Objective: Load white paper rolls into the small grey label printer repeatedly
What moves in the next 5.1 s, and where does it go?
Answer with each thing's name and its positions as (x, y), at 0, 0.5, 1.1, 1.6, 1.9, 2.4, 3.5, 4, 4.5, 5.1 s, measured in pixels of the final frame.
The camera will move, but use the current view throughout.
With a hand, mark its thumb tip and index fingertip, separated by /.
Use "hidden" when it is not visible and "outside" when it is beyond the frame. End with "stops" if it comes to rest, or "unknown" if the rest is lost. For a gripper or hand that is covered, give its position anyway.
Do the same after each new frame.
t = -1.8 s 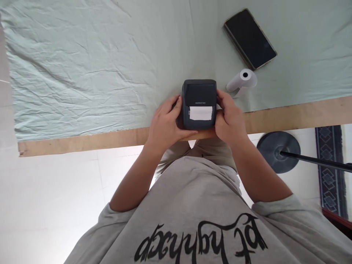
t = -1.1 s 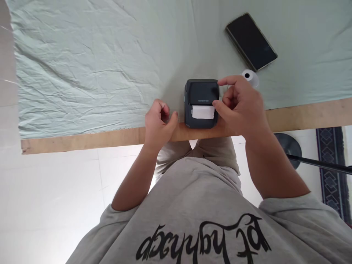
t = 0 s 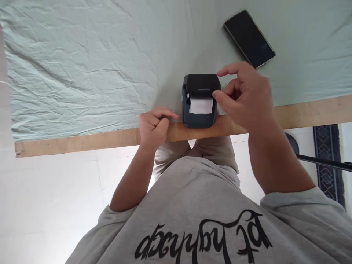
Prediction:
white paper roll with wide black core: (201, 106) (200, 97) (204, 90) (305, 69) (268, 74) (272, 78) stops
white paper roll with narrow core: (242, 78) (242, 78) (242, 78) (242, 78) (242, 78) (246, 75) (228, 93) (208, 83) (197, 89) (199, 89)
left hand: (165, 122)/(168, 135) (169, 109)/(157, 127) (178, 118)/(163, 130) (179, 118)/(165, 130) stops
right hand: (214, 94)/(214, 80) (204, 93)/(202, 88) (212, 96)/(199, 83) (283, 68)/(293, 71) (259, 86)/(276, 65) (229, 82)/(240, 66) (222, 102)/(222, 85) (206, 92)/(204, 80) (199, 93)/(200, 93) (199, 95)/(200, 88)

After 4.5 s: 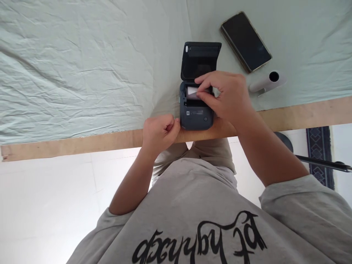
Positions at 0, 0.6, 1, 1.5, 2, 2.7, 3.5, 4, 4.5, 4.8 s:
small grey label printer: (196, 103) (196, 103) (196, 103) (196, 103) (198, 104) (198, 111) (198, 111) (198, 108) (198, 105) (196, 104)
white paper roll with narrow core: (195, 92) (196, 91) (194, 95) (198, 105) (198, 114) stops
left hand: (175, 121)/(163, 133) (175, 121)/(163, 133) (175, 121)/(163, 133) (173, 86)/(173, 91) (201, 47)/(199, 64) (218, 77)/(208, 86) (219, 72)/(213, 85) unknown
right hand: (196, 95)/(198, 96) (197, 97)/(198, 91) (195, 93)/(201, 93) (202, 120)/(198, 122) (204, 122)/(197, 123) (205, 122)/(197, 123) (215, 122)/(208, 118) (236, 114)/(221, 124) (213, 101)/(217, 92) (201, 97)/(208, 81)

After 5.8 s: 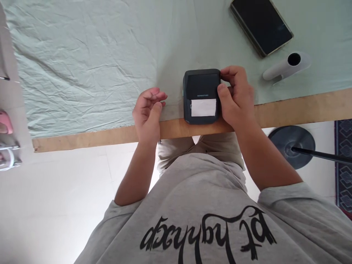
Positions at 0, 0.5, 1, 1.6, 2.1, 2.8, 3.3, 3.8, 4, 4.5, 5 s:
white paper roll with narrow core: (203, 108) (203, 108) (203, 108) (203, 108) (203, 108) (203, 108) (203, 108) (203, 108) (203, 108) (202, 82) (254, 72)
left hand: (159, 103)/(157, 91) (159, 99)/(164, 99) (168, 101)/(169, 108) (178, 104)/(176, 99) (202, 127)/(182, 85) (199, 125)/(186, 86) (201, 123)/(184, 88) (201, 120)/(183, 90) (199, 120)/(183, 90) (182, 113)/(184, 90) (180, 109)/(185, 88)
right hand: (216, 86)/(217, 75) (217, 87)/(217, 75) (216, 86)/(217, 76) (216, 87)/(217, 75) (217, 87)/(216, 74) (216, 86)/(219, 73) (208, 101)/(218, 73) (216, 64)/(228, 55) (208, 82)/(206, 76) (206, 94)/(198, 77) (229, 77)/(244, 80)

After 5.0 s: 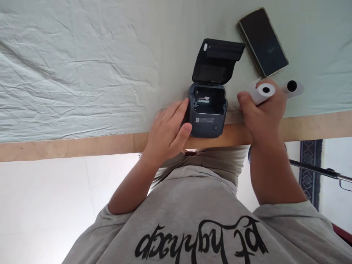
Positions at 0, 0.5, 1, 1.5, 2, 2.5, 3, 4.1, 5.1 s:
white paper roll with wide black core: (291, 87) (291, 87) (283, 91) (283, 92) (205, 95) (208, 97) (213, 107) (208, 109) (207, 121)
white paper roll with narrow core: (261, 94) (245, 96) stops
left hand: (192, 126)/(192, 100) (193, 124)/(192, 99) (195, 123)/(191, 100) (195, 124)/(191, 100) (194, 125)/(189, 101) (193, 126)/(187, 101) (192, 126)/(187, 101) (196, 124)/(191, 100) (227, 27)/(232, 50)
right hand: (236, 94)/(250, 99) (239, 106)/(259, 82) (266, 98)/(291, 75) (296, 104)/(308, 73) (214, 97)/(206, 103) (214, 96)/(211, 96) (212, 110)/(211, 105) (211, 137)/(203, 132) (215, 137)/(206, 137)

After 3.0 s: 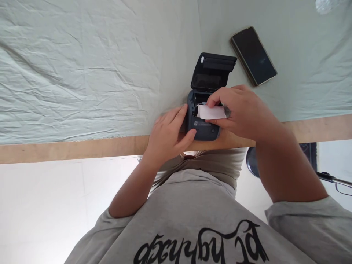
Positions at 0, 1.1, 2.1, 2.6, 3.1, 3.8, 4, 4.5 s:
small grey label printer: (204, 112) (205, 111) (204, 113) (203, 121) (204, 123) (204, 113) stops
white paper roll with wide black core: (210, 111) (205, 114) (205, 125) (206, 127) (207, 128) (205, 126) (207, 126) (208, 126)
left hand: (191, 129)/(186, 106) (194, 127)/(190, 105) (220, 45)/(225, 63) (235, 82)/(219, 91) (237, 89)/(216, 101) (191, 75)/(187, 101) (152, 94)/(180, 115) (191, 120)/(197, 121)
right hand: (209, 114)/(208, 110) (209, 139)/(202, 135) (212, 140)/(205, 139) (212, 140)/(203, 140) (213, 138)/(204, 140) (214, 140)/(207, 140) (213, 140)/(207, 140) (214, 141)/(211, 136)

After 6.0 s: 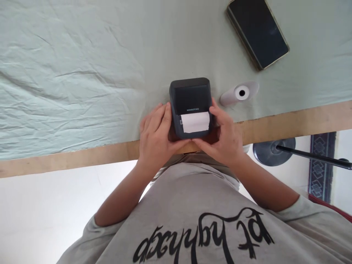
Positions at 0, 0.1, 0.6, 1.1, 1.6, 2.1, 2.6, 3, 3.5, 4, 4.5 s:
white paper roll with wide black core: (195, 122) (195, 122) (195, 122) (195, 122) (195, 122) (193, 102) (247, 95) (299, 89) (287, 89) stops
white paper roll with narrow core: (238, 95) (238, 95) (238, 95) (238, 95) (238, 95) (238, 95) (238, 95) (238, 95) (238, 95) (231, 94) (232, 103)
left hand: (194, 137)/(174, 102) (195, 137)/(174, 101) (195, 138)/(175, 102) (189, 135)/(172, 102) (187, 132)/(172, 104) (188, 134)/(172, 104) (162, 138)/(172, 105) (166, 139)/(173, 106) (167, 136)/(172, 105) (166, 133)/(174, 105) (166, 133)/(174, 106)
right hand: (193, 135)/(207, 106) (193, 135)/(207, 105) (193, 138)/(208, 102) (212, 130)/(216, 107) (206, 102)/(204, 89) (198, 99)/(191, 88) unknown

